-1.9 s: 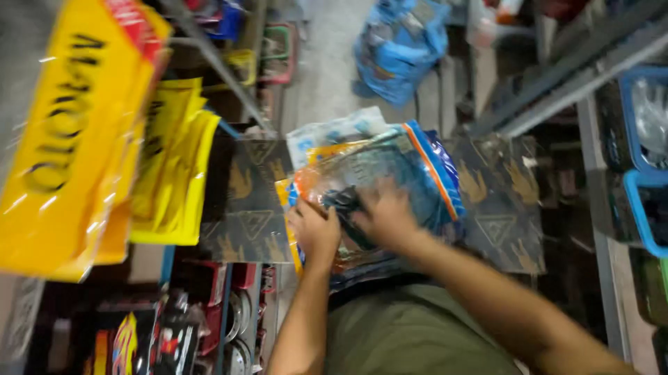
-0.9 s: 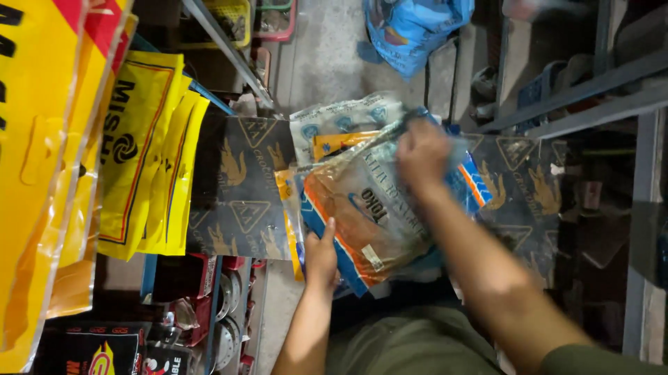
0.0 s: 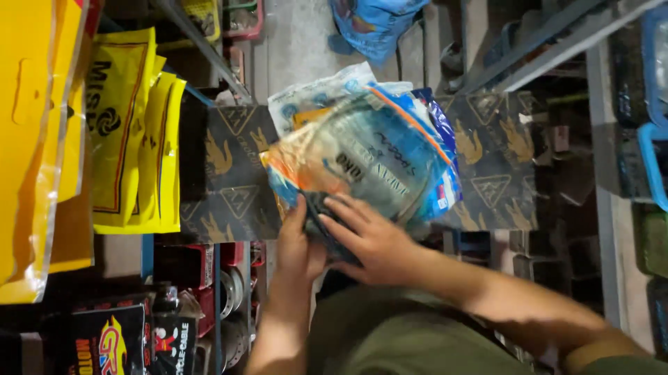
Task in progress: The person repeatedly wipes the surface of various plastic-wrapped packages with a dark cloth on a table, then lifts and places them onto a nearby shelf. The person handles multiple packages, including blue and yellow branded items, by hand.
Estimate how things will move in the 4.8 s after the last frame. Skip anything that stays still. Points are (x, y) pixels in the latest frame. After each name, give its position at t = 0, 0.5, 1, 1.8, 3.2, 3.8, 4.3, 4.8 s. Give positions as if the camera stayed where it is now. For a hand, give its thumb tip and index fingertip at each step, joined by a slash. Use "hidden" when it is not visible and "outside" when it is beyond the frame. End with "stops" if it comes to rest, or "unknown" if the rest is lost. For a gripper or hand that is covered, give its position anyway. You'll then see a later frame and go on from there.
dark cloth: (326, 221) (475, 91) (395, 100) (334, 149) (343, 201) (420, 170) (345, 99) (352, 122)
orange and blue Toko package: (360, 167) (406, 186) (392, 191) (395, 190) (352, 171) (356, 178) (350, 171) (348, 167)
left hand: (296, 199)/(312, 193) (354, 203)/(329, 170) (351, 224)/(318, 208) (349, 214)/(345, 225) (320, 217)/(325, 204) (359, 238)/(343, 214) (360, 237)/(343, 214) (341, 226)/(324, 208)
right hand: (331, 269)/(323, 219) (466, 124)/(475, 95) (382, 116)/(390, 93) (339, 166)/(332, 152) (331, 239)/(333, 210) (412, 186)/(410, 161) (331, 118)/(337, 107) (352, 136)/(351, 125)

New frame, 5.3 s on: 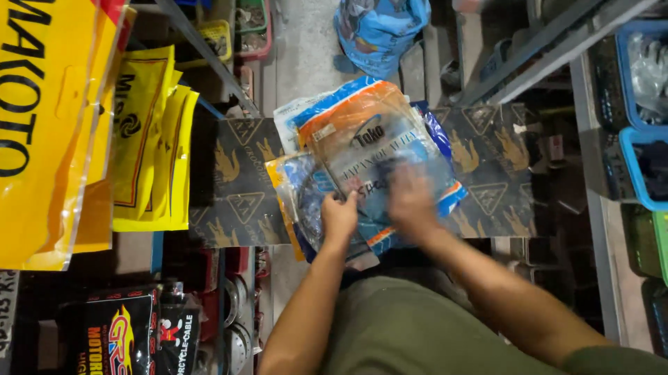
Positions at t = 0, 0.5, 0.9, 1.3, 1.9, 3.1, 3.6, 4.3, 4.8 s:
dark cloth: (397, 175) (394, 141) (349, 90) (383, 132) (457, 138) (367, 114) (423, 181) (408, 154) (361, 113)
orange and blue Toko package: (376, 165) (373, 164) (368, 170) (370, 169) (404, 142) (378, 175) stops
left hand: (355, 195)/(340, 195) (346, 195)/(339, 195) (345, 197)/(342, 200) (342, 199)/(336, 198) (390, 188)/(365, 162) (342, 206)/(332, 198) (344, 194)/(344, 192) (357, 209)/(350, 204) (345, 209)/(343, 202)
right hand: (393, 191)/(391, 174) (400, 169)/(395, 147) (354, 105)/(354, 92) (395, 144)/(388, 130) (463, 170)/(467, 130) (364, 136)/(368, 117) (405, 203)/(423, 184) (405, 182)/(401, 173) (344, 142)/(338, 139)

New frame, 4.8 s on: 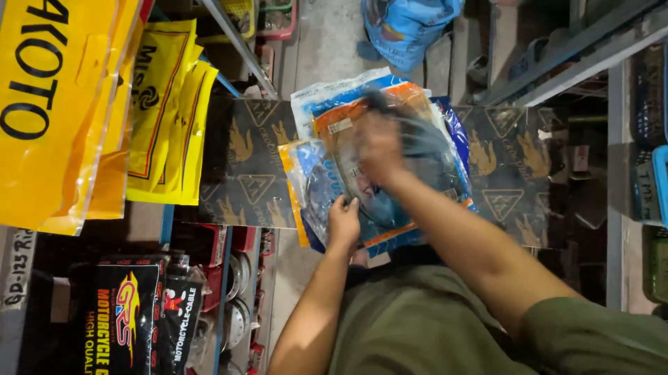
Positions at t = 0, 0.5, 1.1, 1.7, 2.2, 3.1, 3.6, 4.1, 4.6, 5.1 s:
dark cloth: (381, 107) (421, 115) (390, 159) (421, 153) hidden hidden hidden hidden hidden (429, 163)
orange and blue Toko package: (391, 167) (384, 167) (389, 165) (374, 186) (298, 195) (0, 81) (37, 70) (30, 50) (14, 91) (14, 91)
clear and blue Takasago cable package: (326, 187) (326, 187) (326, 187) (326, 187) (326, 187) (326, 187) (326, 187) (326, 187) (326, 187) (370, 161)
left hand: (355, 202)/(354, 195) (357, 198)/(355, 193) (353, 189)/(352, 185) (348, 228)/(334, 206) (270, 298)/(261, 272) (107, 138)/(90, 113) (112, 127)/(101, 102) (147, 134)/(93, 97) (255, 132)/(243, 111) (341, 181)/(303, 176)
right hand: (361, 134)/(355, 131) (409, 139)/(412, 120) (379, 192)/(375, 179) (424, 185)/(422, 164) (381, 170)/(367, 158) (172, 103)/(119, 74) (162, 76)/(131, 65) (148, 63)/(118, 49) (231, 98)/(208, 83) (403, 181)/(405, 152)

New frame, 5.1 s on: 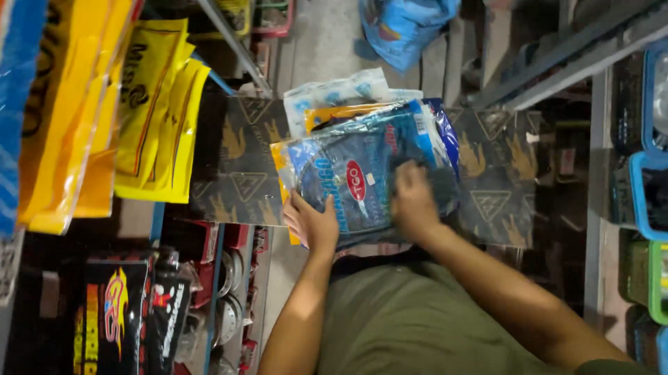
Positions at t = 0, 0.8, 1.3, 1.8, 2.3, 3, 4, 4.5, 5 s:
dark cloth: (423, 182) (398, 129) (433, 181) (397, 159) (364, 153) (443, 182) (451, 174) (450, 147) (455, 199)
clear and blue Takasago cable package: (363, 179) (367, 188) (370, 190) (368, 200) (374, 198) (399, 191) (394, 184) (385, 192) (379, 183)
left hand: (333, 199)/(294, 193) (312, 199)/(315, 197) (316, 199)/(321, 200) (311, 209)/(316, 208) (316, 215)/(316, 212) (365, 217)/(359, 201) (355, 203)/(346, 194) (337, 206)/(328, 207) (315, 183)/(321, 183)
right hand: (396, 200)/(398, 171) (381, 141)/(381, 129) (406, 184)/(402, 166) (383, 182)/(375, 164) (349, 172)/(338, 165) (419, 170)/(430, 158) (420, 171)/(433, 157) (422, 149)/(439, 130) (422, 198)/(429, 180)

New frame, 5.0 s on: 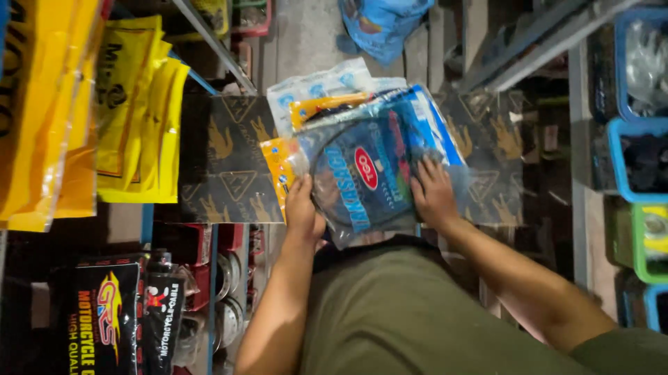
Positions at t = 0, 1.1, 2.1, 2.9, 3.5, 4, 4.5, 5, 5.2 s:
dark cloth: (444, 179) (438, 106) (453, 158) (407, 119) (419, 157) hidden hidden hidden hidden
clear and blue Takasago cable package: (367, 169) (390, 170) (396, 165) (396, 169) (339, 128) (369, 113) (299, 204) (102, 283) (78, 283)
left hand: (305, 175)/(312, 175) (346, 192)/(317, 191) (372, 150)/(363, 118) (363, 142)/(363, 143) (298, 148)/(295, 133) (385, 253)/(378, 210) (277, 344)/(266, 324) outside outside
right hand: (412, 181)/(417, 163) (399, 122)/(397, 104) (434, 163)/(437, 169) (365, 129)/(369, 107) (412, 182)/(410, 160) (365, 204)/(353, 147) (354, 220)/(315, 196) (143, 271)/(84, 229) (110, 280)/(61, 237)

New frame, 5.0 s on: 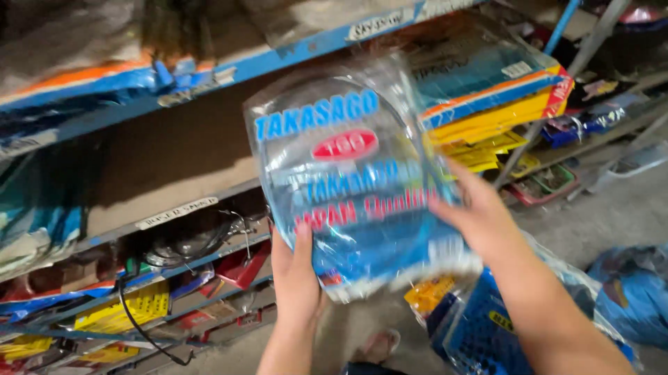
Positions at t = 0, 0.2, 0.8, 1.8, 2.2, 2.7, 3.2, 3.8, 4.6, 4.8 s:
dark cloth: hidden hidden hidden hidden (649, 311) (644, 351) (629, 328) (608, 297) outside (560, 338)
clear and blue Takasago cable package: (353, 177) (345, 164) (346, 144) (349, 144) (343, 134) stops
blue and yellow STR package: (506, 328) (506, 328) (506, 328) (506, 328) (506, 328) (602, 361) (599, 364) (601, 366) (577, 345) (604, 357)
left hand: (303, 229)/(305, 211) (310, 211)/(294, 200) (339, 202)/(350, 178) (347, 188)/(339, 171) (503, 233)/(503, 212) (536, 311)/(521, 278) (544, 294)/(530, 283) (547, 300)/(538, 300) (557, 312)/(530, 315) (521, 306)/(521, 320)
right hand: (433, 208)/(437, 164) (413, 192)/(421, 154) (402, 184)/(384, 158) (397, 167)/(384, 155) (490, 221)/(482, 204) (555, 324)/(586, 310) (559, 309)/(572, 298) (549, 299)/(564, 286) outside (508, 353)/(520, 331)

